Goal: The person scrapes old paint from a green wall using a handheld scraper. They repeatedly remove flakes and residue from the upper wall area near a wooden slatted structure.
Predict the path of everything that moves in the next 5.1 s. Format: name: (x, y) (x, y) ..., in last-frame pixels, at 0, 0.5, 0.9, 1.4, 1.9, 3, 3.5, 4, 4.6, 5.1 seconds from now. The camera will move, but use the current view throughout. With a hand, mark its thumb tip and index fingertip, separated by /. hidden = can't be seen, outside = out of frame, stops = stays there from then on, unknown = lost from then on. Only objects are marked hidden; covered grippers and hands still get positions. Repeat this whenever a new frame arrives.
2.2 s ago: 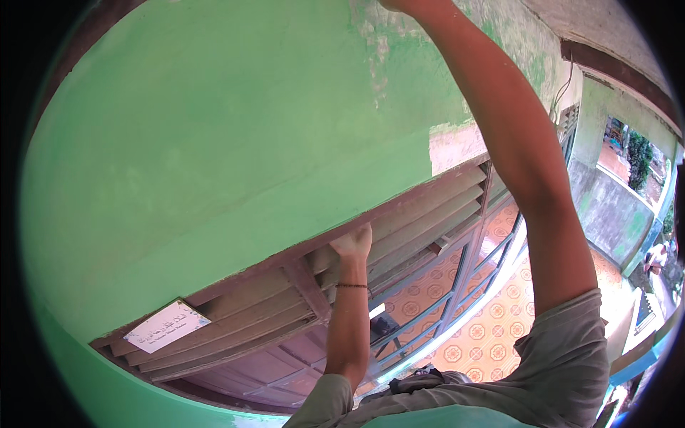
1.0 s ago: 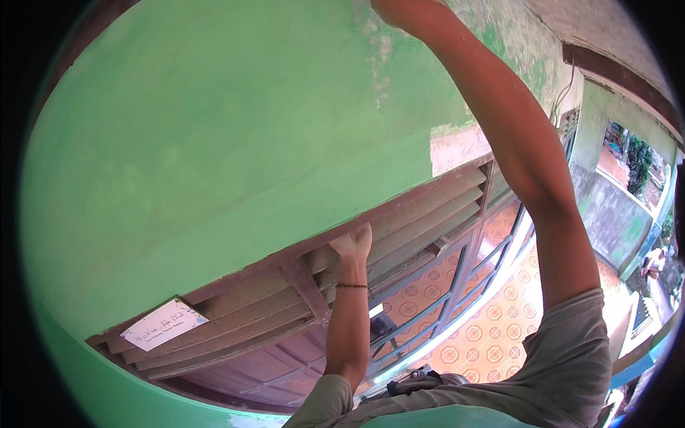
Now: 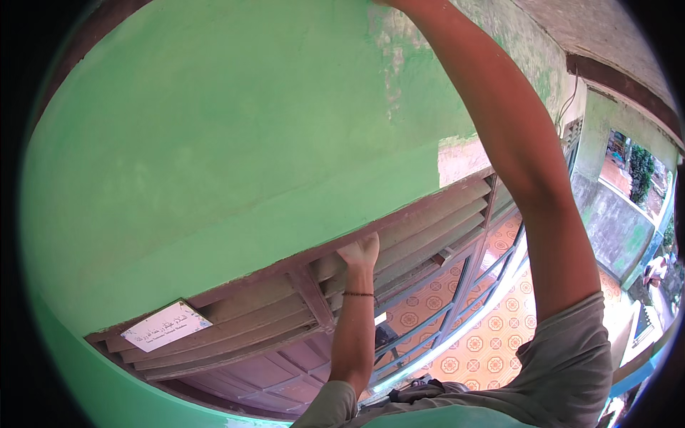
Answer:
metal paint scraper with dark and yellow handle: hidden hidden hidden hidden hidden (420, 270) (415, 206) (428, 189) (433, 164) (436, 143)
left hand: (330, 221)/(343, 203) (332, 223)/(344, 205) (332, 222)/(344, 204) (332, 221)/(345, 204) (331, 221)/(343, 203) (373, 246)/(391, 235) (409, 174)/(416, 184) (428, 169)/(427, 162) (435, 146)/(429, 142) (431, 126)/(429, 124)
right hand: outside outside outside outside outside (423, 291)/(424, 263) (427, 237)/(431, 189) (434, 204)/(435, 172) (436, 170)/(437, 143) (440, 152)/(441, 125)

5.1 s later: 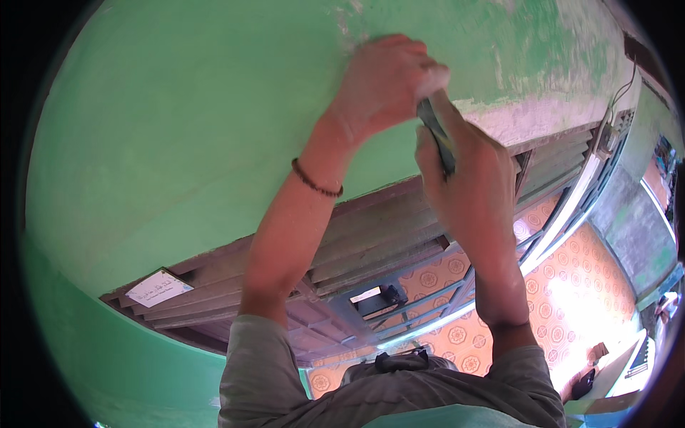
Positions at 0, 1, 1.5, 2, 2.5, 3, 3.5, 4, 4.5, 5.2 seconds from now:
metal paint scraper with dark and yellow handle: (426, 109) (430, 75) (434, 95) (413, 73) (392, 53) (370, 36) (381, 43) (385, 47) (383, 43) (377, 49)
left hand: (426, 85)/(421, 81) (422, 68)/(425, 68) (428, 80)/(438, 61) (310, 265)/(322, 259) (292, 220)/(297, 206) (282, 198)/(294, 179) (287, 189)/(295, 174) stops
right hand: (425, 126)/(432, 84) (433, 111)/(435, 74) (428, 104)/(425, 77) (404, 77)/(402, 37) (401, 64)/(394, 26) (393, 68)/(388, 41) (391, 65)/(386, 37) (395, 41)/(388, 15) (394, 42)/(389, 17) (392, 50)/(388, 22)

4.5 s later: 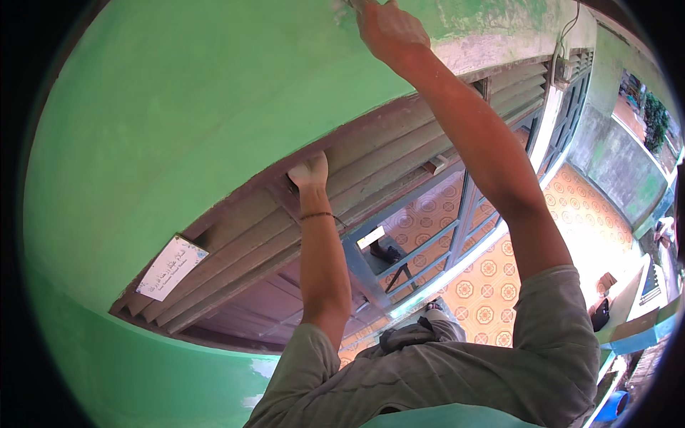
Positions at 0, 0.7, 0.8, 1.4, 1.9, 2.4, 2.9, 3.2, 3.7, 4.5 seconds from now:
metal paint scraper with dark and yellow handle: (354, 4) (351, 8) (350, 9) (353, 4) (355, 1) hidden hidden hidden (371, 48) (365, 40)
right hand: (362, 2)/outside (362, 7)/outside (361, 6)/outside (362, 8)/outside outside outside outside (371, 5)/outside (378, 59)/(373, 42) (369, 50)/(364, 29)

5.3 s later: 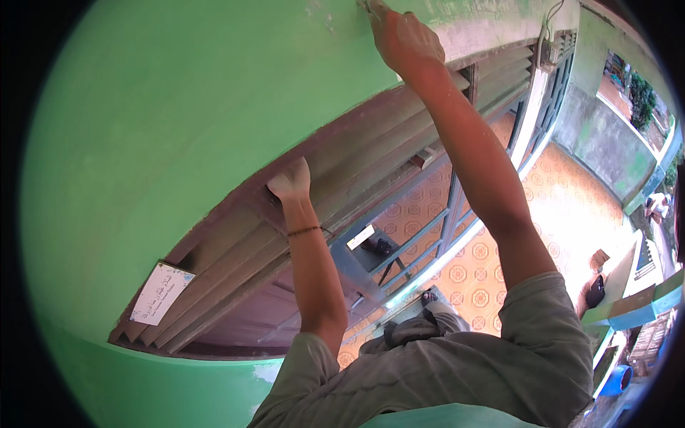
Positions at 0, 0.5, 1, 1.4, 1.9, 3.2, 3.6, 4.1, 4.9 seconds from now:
metal paint scraper with dark and yellow handle: (370, 9) (372, 10) (368, 16) (366, 11) (363, 4) hidden hidden (426, 249) (429, 155)
left hand: (259, 154)/(265, 137) (259, 154)/(265, 138) (260, 155)/(265, 139) (259, 153)/(265, 138) (258, 156)/(264, 139) (261, 157)/(267, 141) (260, 155)/(265, 138) (259, 165)/(265, 148) (255, 180)/(263, 154)
right hand: (375, 25)/(375, 8) (384, 26)/(380, 12) (382, 15)/outside (384, 8)/outside (379, 1)/outside (361, 25)/(357, 12) outside (426, 255)/(421, 246) (433, 157)/(425, 160)

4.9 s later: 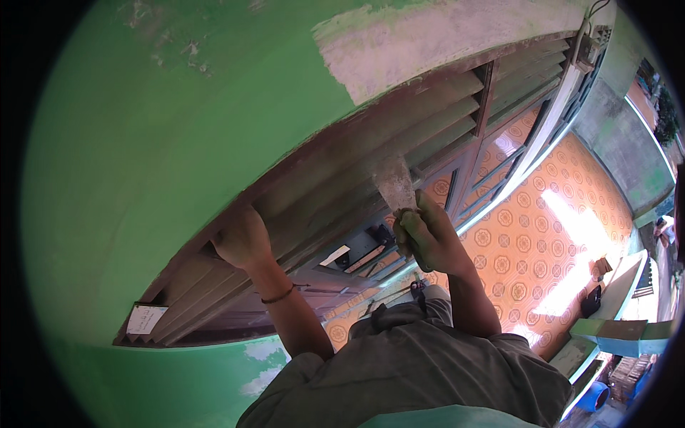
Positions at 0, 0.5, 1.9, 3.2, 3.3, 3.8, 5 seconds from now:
metal paint scraper with dark and yellow handle: (402, 203) (368, 153) (371, 140) (392, 137) (393, 132) (391, 126) (385, 122)
left hand: (203, 223)/(208, 194) (350, 153)/(367, 150) (350, 124)/(371, 128) (370, 123)/(391, 125) (370, 118)/(394, 119) (365, 108)/(392, 107) (360, 106)/(387, 105)
right hand: (407, 210)/(398, 209) (368, 164)/(368, 159) (369, 152)/(370, 130) (390, 149)/(393, 130) (390, 146)/(392, 127) (389, 136)/(388, 112) (385, 130)/(379, 115)

